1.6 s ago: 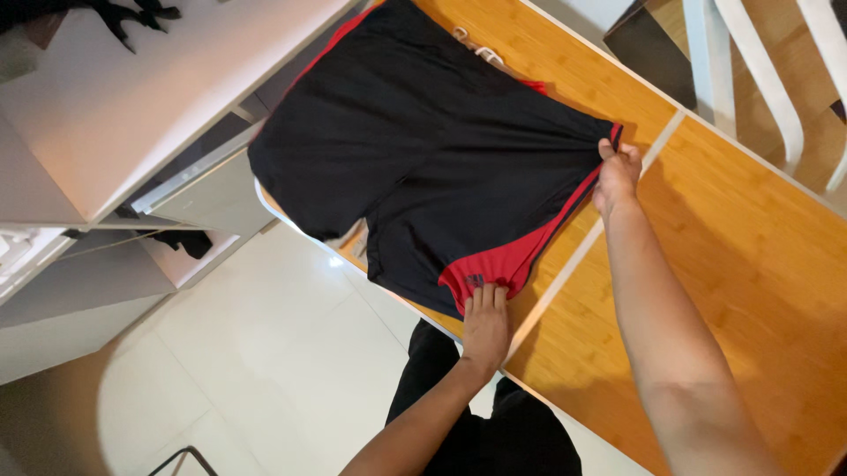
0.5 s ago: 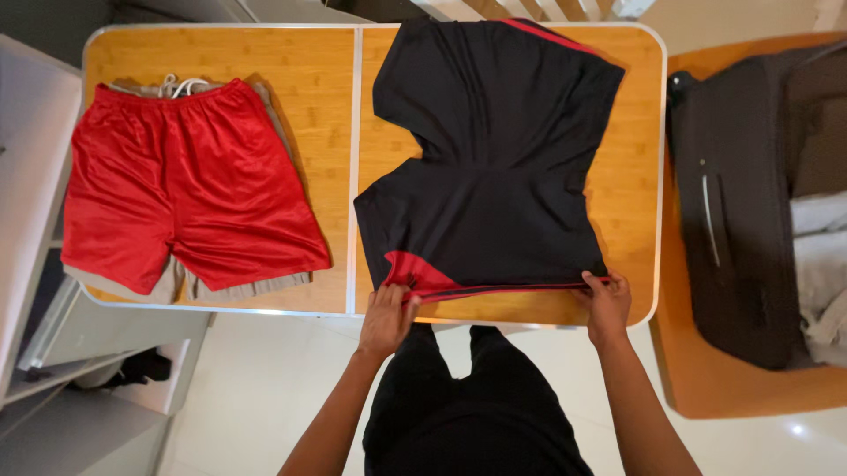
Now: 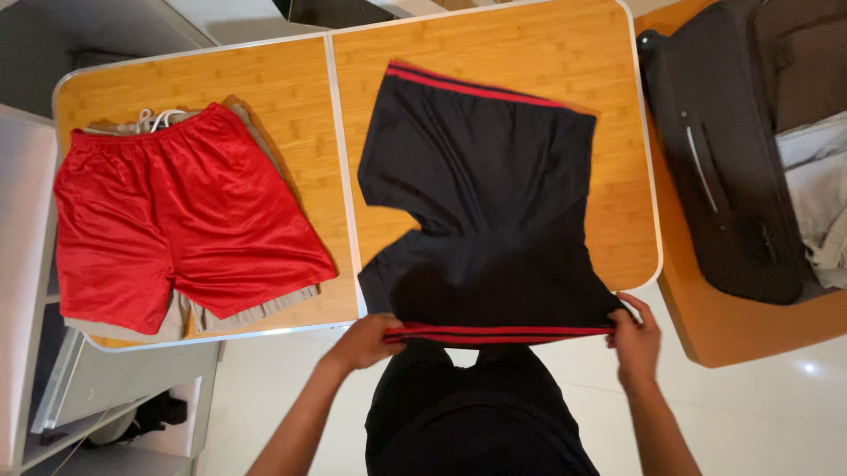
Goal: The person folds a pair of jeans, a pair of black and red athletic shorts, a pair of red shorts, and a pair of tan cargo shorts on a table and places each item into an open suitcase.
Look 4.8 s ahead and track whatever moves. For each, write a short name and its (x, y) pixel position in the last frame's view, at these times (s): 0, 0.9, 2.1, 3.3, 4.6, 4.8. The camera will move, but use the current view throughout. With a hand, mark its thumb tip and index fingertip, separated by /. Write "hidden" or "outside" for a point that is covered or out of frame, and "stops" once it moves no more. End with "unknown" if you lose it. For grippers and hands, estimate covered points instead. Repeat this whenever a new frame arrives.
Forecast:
black athletic shorts with red stripes: (487, 218) (502, 165) (452, 188) (440, 187) (451, 143) (454, 150)
left hand: (401, 347)/(403, 332) (402, 135)/(390, 132) (452, 253)/(444, 233) (510, 285)/(498, 253) (444, 213)/(406, 199) (458, 246)/(440, 254)
right hand: (614, 314)/(619, 296) (603, 134)/(612, 148) (538, 207)/(567, 198) (542, 186)/(557, 161) (529, 201)/(531, 199) (526, 220)/(521, 212)

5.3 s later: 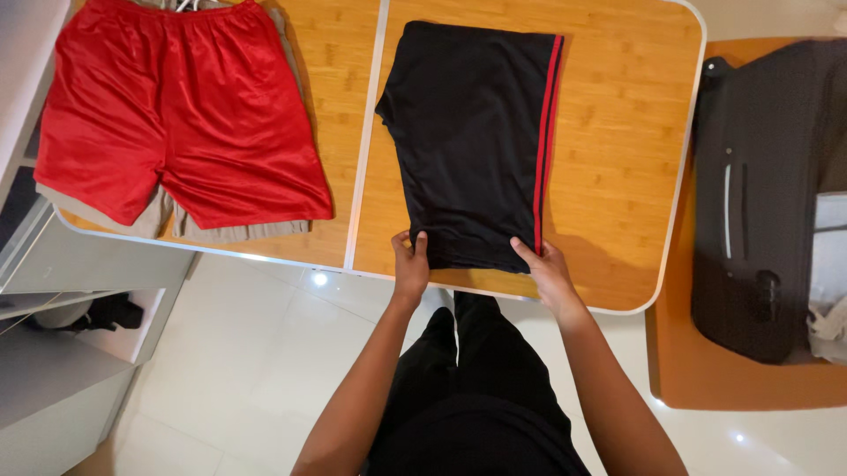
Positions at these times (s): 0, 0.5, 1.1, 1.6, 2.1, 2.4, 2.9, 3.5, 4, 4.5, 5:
black athletic shorts with red stripes: (471, 148) (468, 157) (468, 152) (468, 151) (467, 160) (467, 160) (468, 160) (462, 214) (456, 197) (448, 199) (453, 219)
left hand: (426, 233)/(415, 233) (434, 250)/(418, 238) (432, 262)/(430, 243) (421, 258)/(424, 239) (417, 268)/(425, 251) (433, 274)/(427, 251) (430, 267)/(426, 253) (432, 246)/(421, 237) (413, 168)/(400, 162) (415, 168)/(389, 153) (411, 211)/(390, 205)
right hand: (515, 241)/(517, 236) (506, 264)/(510, 255) (512, 256)/(522, 242) (514, 255)/(522, 250) (527, 261)/(526, 247) (528, 276)/(527, 247) (532, 271)/(534, 250) (533, 252)/(534, 239) (511, 165)/(514, 165) (494, 173)/(516, 164) (501, 197)/(527, 188)

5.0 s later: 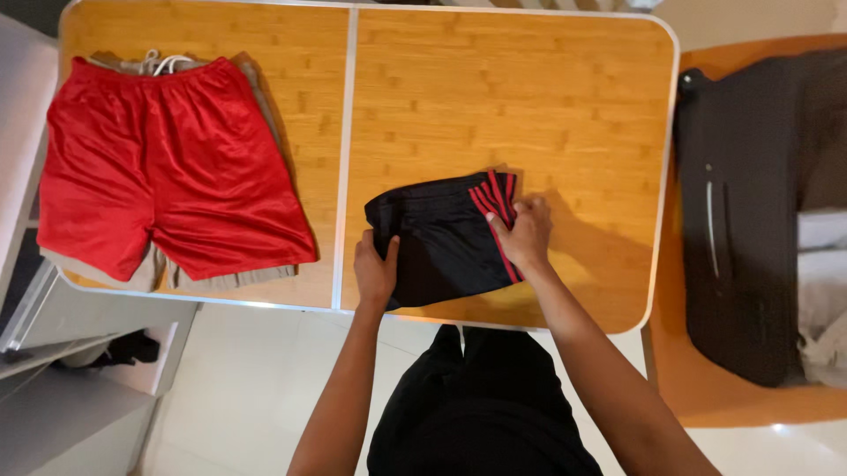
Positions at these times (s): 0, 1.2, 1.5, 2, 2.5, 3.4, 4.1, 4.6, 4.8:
black athletic shorts with red stripes: (442, 241) (593, 260) (769, 201) outside outside outside outside outside outside
left hand: (398, 236)/(377, 231) (527, 257)/(539, 243) (700, 230)/(692, 178) outside outside outside/(830, 49) outside outside/(836, 109) outside/(812, 126)
right hand: (490, 215)/(516, 204) (671, 241)/(686, 230) outside outside outside outside outside outside outside

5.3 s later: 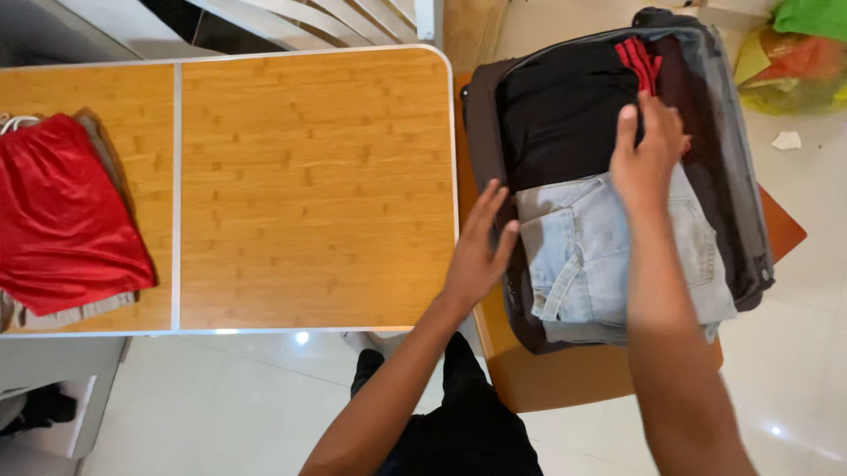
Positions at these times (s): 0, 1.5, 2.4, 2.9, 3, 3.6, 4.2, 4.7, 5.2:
red Nike shorts: (60, 214) (60, 214) (60, 214) (60, 214) (60, 214) (60, 214) (90, 235) (82, 233) (94, 231)
left hand: (515, 223)/(504, 187) (302, 281)/(311, 265) (149, 265)/(167, 252) (80, 270)/(100, 257) (73, 273)/(94, 261) (93, 289)/(94, 278) (118, 305)/(114, 292) (118, 292)/(80, 272) (102, 288)/(102, 280)
right hand: (620, 117)/(634, 99) (424, 296)/(434, 283) (205, 295)/(221, 282) (157, 269)/(171, 255) (156, 270)/(170, 257) (157, 269)/(169, 261) (137, 257)/(159, 239) (123, 273)/(142, 260) (87, 248)/(127, 239)

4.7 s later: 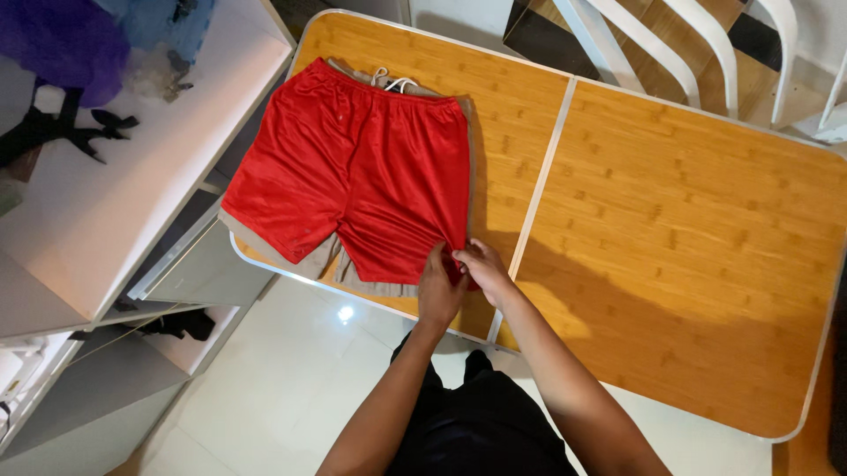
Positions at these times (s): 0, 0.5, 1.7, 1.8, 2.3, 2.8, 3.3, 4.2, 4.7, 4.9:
red Nike shorts: (357, 172) (368, 175) (363, 191) (363, 193) (413, 206) (555, 213) (603, 268) (592, 265) (583, 258) (576, 241)
left hand: (472, 277)/(443, 241) (462, 268)/(457, 257) (474, 249)/(440, 232) (459, 251)/(448, 237) (484, 291)/(477, 266) (521, 320)/(527, 298) (544, 339)/(542, 319) (522, 249)/(527, 237) (521, 198)/(520, 204) (510, 180)/(504, 190)
right hand: (455, 250)/(461, 240) (451, 218)/(458, 215) (471, 201)/(458, 201) (474, 194)/(458, 196) (541, 181)/(522, 185) (709, 220)/(689, 209) (749, 339)/(754, 336) (751, 288)/(756, 291) (754, 252)/(738, 263) (711, 238)/(707, 234)

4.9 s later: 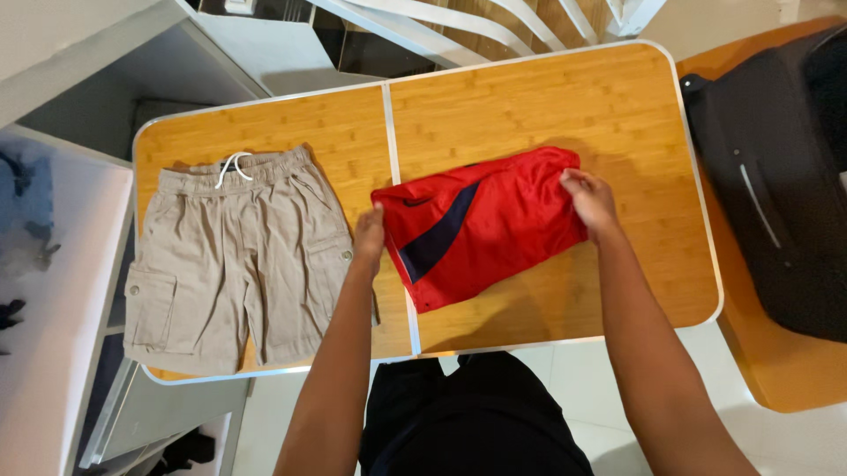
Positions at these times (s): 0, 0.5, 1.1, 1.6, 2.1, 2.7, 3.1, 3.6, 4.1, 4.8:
red Nike shorts: (479, 225) (480, 234) (481, 249) (486, 258) (485, 262) (490, 263) (487, 264) (488, 261) (485, 279) (482, 304)
left hand: (377, 208)/(381, 217) (388, 226)/(382, 231) (397, 248)/(385, 262) (403, 273)/(389, 284) (397, 277)/(382, 284) (467, 277)/(451, 250) (463, 284)/(450, 253) (464, 284)/(449, 253) (464, 302)/(449, 270) (460, 324)/(446, 291)
right hand: (567, 177)/(566, 173) (566, 199)/(573, 190) (578, 217)/(590, 208) (587, 242)/(593, 235) (592, 252)/(593, 250) (515, 260)/(532, 234) (518, 264)/(530, 235) (517, 263)/(529, 234) (517, 280)/(529, 250) (514, 305)/(527, 274)

